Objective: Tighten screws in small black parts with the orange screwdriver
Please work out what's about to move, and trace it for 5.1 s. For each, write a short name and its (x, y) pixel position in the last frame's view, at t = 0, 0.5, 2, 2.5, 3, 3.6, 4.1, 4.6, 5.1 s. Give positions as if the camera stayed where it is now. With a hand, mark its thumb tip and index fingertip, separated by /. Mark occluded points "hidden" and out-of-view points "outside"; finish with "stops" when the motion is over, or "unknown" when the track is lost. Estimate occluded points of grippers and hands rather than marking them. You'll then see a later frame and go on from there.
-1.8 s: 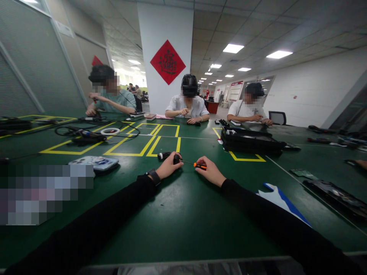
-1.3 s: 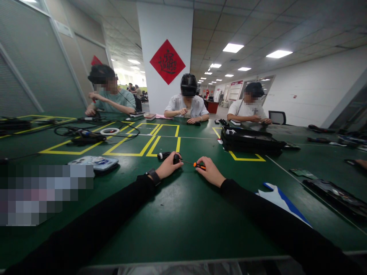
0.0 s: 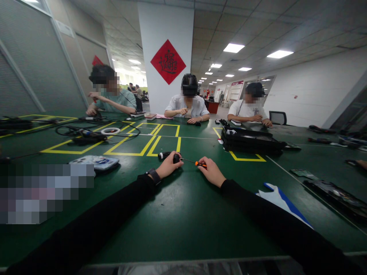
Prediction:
orange and black screwdriver: (197, 163) (198, 163) hidden (201, 167) (201, 167) (201, 167) (201, 167) (189, 177) (175, 181)
small black plug-like part: (177, 158) (176, 158) (189, 168) (226, 148) (271, 160) stops
left hand: (183, 163)/(182, 158) (184, 162)/(182, 159) (190, 165)/(192, 156) (185, 170)/(186, 166) (184, 169)/(185, 169) (183, 168)/(184, 168) (183, 167)/(182, 167) (184, 160)/(184, 159) (183, 157)/(182, 154)
right hand: (200, 167)/(199, 164) (200, 167)/(200, 165) (191, 175)/(186, 162) (228, 151)/(228, 147) (268, 163)/(272, 158) (270, 162)/(276, 158) (225, 153)/(224, 151) (185, 168)/(186, 162) (184, 160)/(183, 160)

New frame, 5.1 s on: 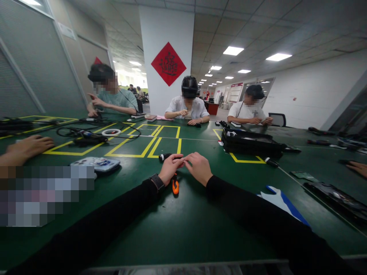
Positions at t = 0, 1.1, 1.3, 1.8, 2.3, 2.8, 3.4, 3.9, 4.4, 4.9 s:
orange and black screwdriver: (175, 183) (175, 183) (175, 183) (175, 183) (175, 183) (175, 183) (199, 164) (199, 160) (196, 168) (194, 165)
small black plug-like part: (176, 157) (176, 157) (176, 157) (176, 157) (176, 157) (178, 157) (185, 164) (186, 159) (179, 161) (175, 157)
left hand: (184, 159)/(183, 156) (194, 168)/(194, 170) (194, 168)/(194, 170) (194, 168)/(194, 171) (194, 166)/(194, 169) (180, 159)/(180, 152) (185, 168)/(189, 161) (187, 165)/(187, 154) (182, 155)/(183, 155) (181, 157)/(181, 157)
right hand: (185, 161)/(185, 162) (282, 161)/(280, 159) (278, 161)/(277, 160) (278, 163)/(276, 160) unknown

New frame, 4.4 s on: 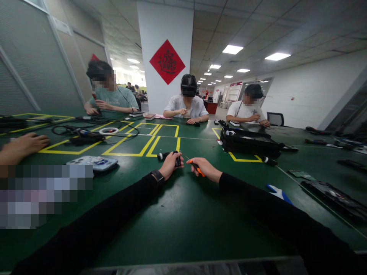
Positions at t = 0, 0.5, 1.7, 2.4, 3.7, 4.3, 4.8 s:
right hand: (193, 160)/(188, 164) (196, 165)/(194, 167) (196, 168)/(194, 164) (197, 167)/(195, 166) (197, 167)/(196, 164) stops

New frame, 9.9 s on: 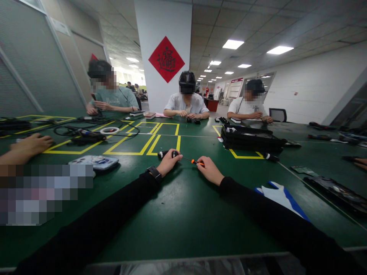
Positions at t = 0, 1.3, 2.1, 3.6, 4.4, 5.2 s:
left hand: (182, 156)/(181, 154) (182, 157)/(182, 155) (183, 158)/(181, 156) (183, 161)/(182, 157) stops

